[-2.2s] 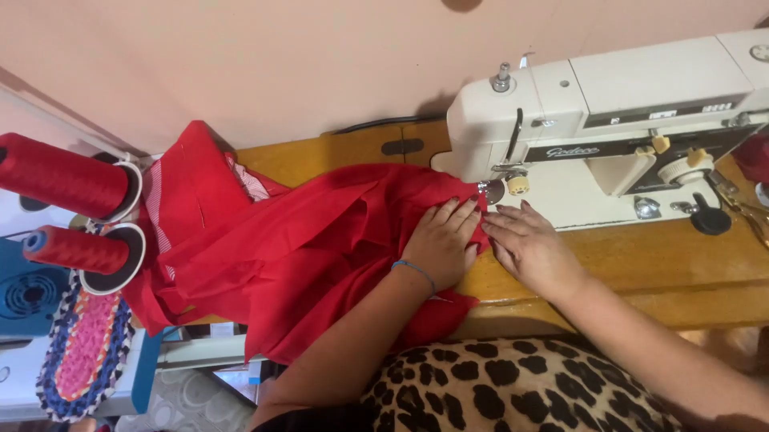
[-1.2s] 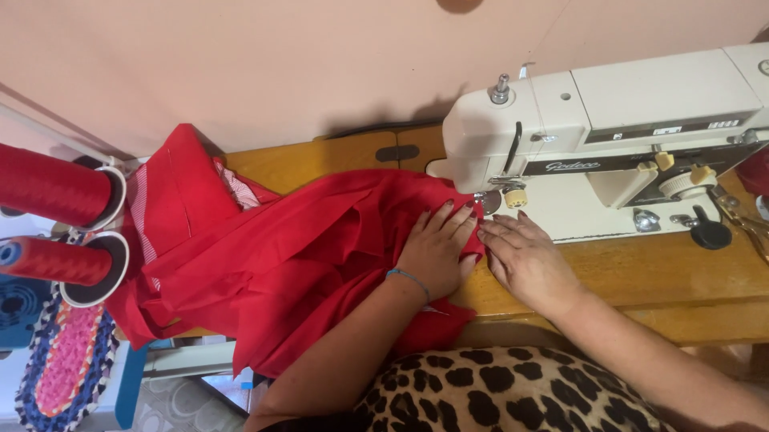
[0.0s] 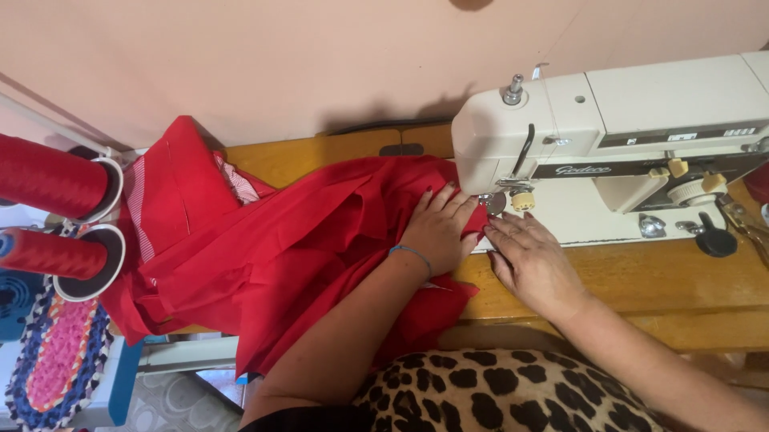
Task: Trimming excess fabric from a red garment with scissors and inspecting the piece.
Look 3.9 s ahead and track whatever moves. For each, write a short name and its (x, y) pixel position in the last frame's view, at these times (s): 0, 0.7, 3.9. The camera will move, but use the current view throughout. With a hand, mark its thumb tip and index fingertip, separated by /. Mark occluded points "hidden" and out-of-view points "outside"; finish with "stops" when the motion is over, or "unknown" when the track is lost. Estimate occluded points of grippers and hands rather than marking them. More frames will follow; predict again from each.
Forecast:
gold-handled scissors: (745, 223) (745, 223) (767, 237)
left hand: (475, 238)/(473, 199) (476, 226)/(469, 195) (478, 220)/(464, 190)
right hand: (490, 256)/(486, 232) (487, 255)/(489, 226) outside/(737, 228)

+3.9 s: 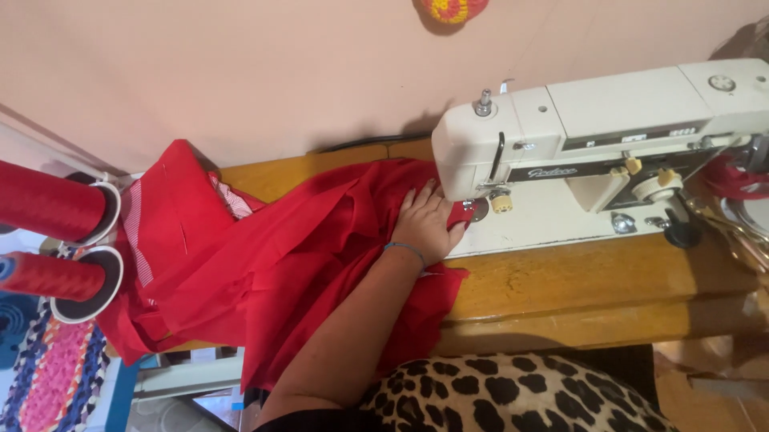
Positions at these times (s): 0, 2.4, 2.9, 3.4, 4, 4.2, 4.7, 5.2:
red garment with striped lining: (315, 258) (301, 289) (293, 290) (294, 290) (292, 291) stops
gold-handled scissors: (721, 226) hidden (543, 307) (517, 312) (576, 330) (567, 327) (534, 300) (495, 277)
left hand: (464, 226)/(449, 199) (440, 251)/(431, 235) (436, 264)/(416, 263) (438, 266)/(418, 262) (438, 254)/(450, 254) (435, 241)/(448, 238) (418, 222)/(419, 214) (424, 234)/(417, 235)

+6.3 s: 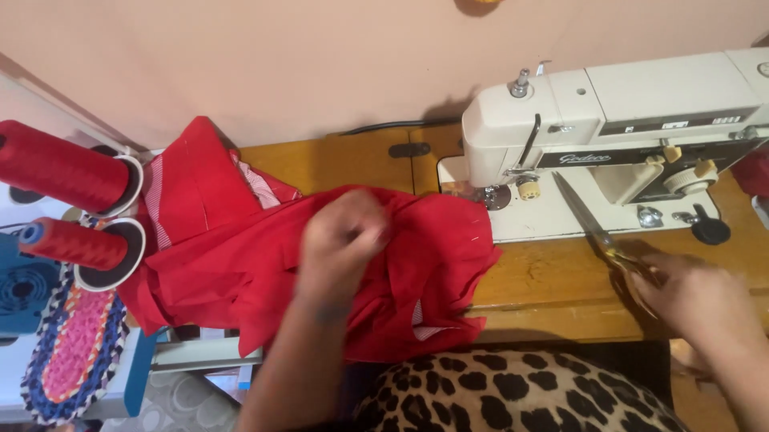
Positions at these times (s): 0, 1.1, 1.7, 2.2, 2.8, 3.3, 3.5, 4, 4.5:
red garment with striped lining: (367, 274) (328, 302) (300, 327) (312, 301) (329, 289) (320, 286) (316, 289) stops
gold-handled scissors: (610, 250) (594, 236) (594, 236) (594, 236) (594, 236) (594, 245) (599, 257) (601, 331) (574, 321)
left hand: (384, 230)/(374, 239) (309, 419)/(312, 429) (449, 298)/(448, 234) (424, 241)/(432, 246) (447, 282)/(460, 260) (444, 284)/(462, 282) (435, 281)/(459, 282) (431, 280)/(452, 281) (427, 281)/(451, 283)
right hand: (629, 275)/(644, 273) (489, 239)/(493, 241) (507, 250)/(511, 231) (497, 266)/(488, 237) (501, 233)/(508, 232) (621, 274)/(619, 252) (633, 308)/(635, 265) (631, 380)/(610, 362) (606, 362)/(583, 352)

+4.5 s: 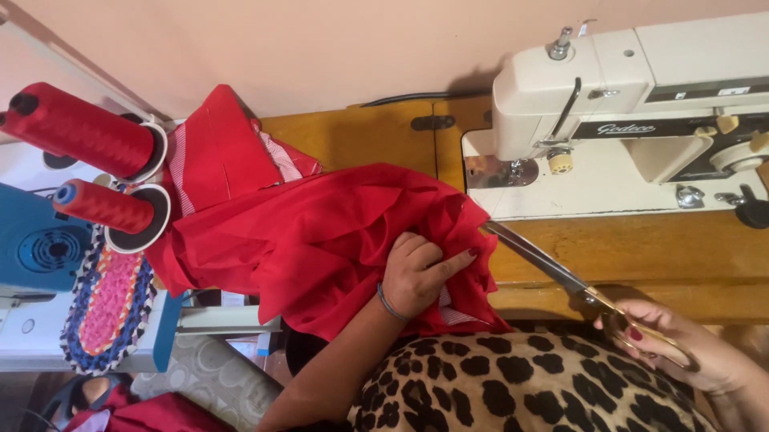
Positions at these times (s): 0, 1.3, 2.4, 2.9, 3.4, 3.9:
red garment with striped lining: (334, 246) (338, 245) (441, 341) (423, 334) (426, 316) (445, 306)
gold-handled scissors: (595, 298) (592, 278) (658, 221) stops
left hand: (446, 249)/(471, 250) (437, 255)/(465, 240) (428, 283)/(440, 277) (502, 351)/(516, 335) (483, 357)/(505, 337) (499, 351)/(503, 353)
right hand: (625, 340)/(601, 330) (619, 320)/(606, 302) (511, 252)/(503, 248) (486, 261)/(464, 225) (519, 390)/(516, 371) (614, 411)/(575, 375)

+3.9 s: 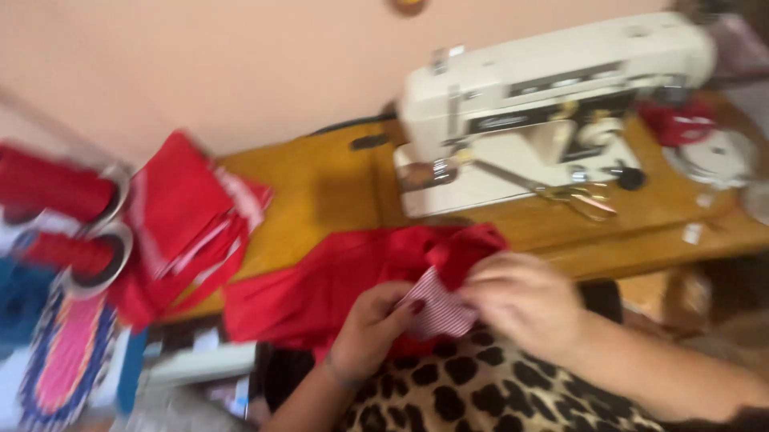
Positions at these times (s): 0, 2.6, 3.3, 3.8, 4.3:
red garment with striped lining: (373, 276) hidden (392, 275) (403, 297) (405, 296)
right hand: (483, 311)/(460, 296) outside (479, 219)/(478, 180) (473, 251)/(461, 229) (486, 256)/(472, 244)

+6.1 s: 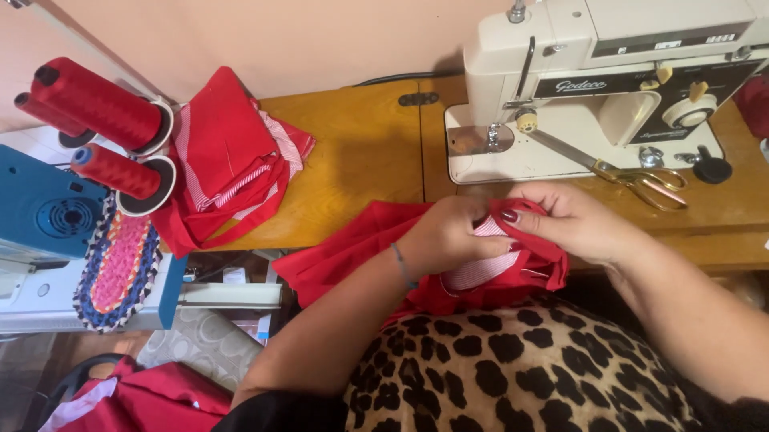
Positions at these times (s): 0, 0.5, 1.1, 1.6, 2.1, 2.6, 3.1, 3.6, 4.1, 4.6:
red garment with striped lining: (427, 258) (429, 249) (427, 245) (415, 246) (409, 251) (401, 258) (413, 253) (426, 261) (403, 262) (406, 257)
left hand: (511, 246)/(488, 236) (510, 280)/(506, 268) (503, 276)/(505, 268) (501, 246)/(486, 260) (452, 218)/(465, 218) (423, 218)/(447, 217) (450, 249)/(446, 248) (485, 252)/(475, 243) (475, 257)/(490, 239) (491, 266)/(480, 239)
right hand: (505, 217)/(504, 222) (501, 228)/(496, 219) (502, 228)/(500, 224) (524, 241)/(515, 236) (539, 240)/(524, 241) (538, 255)/(521, 254) (503, 201)/(497, 199) (526, 217)/(510, 210) (522, 265)/(528, 234) (521, 254)/(512, 252)

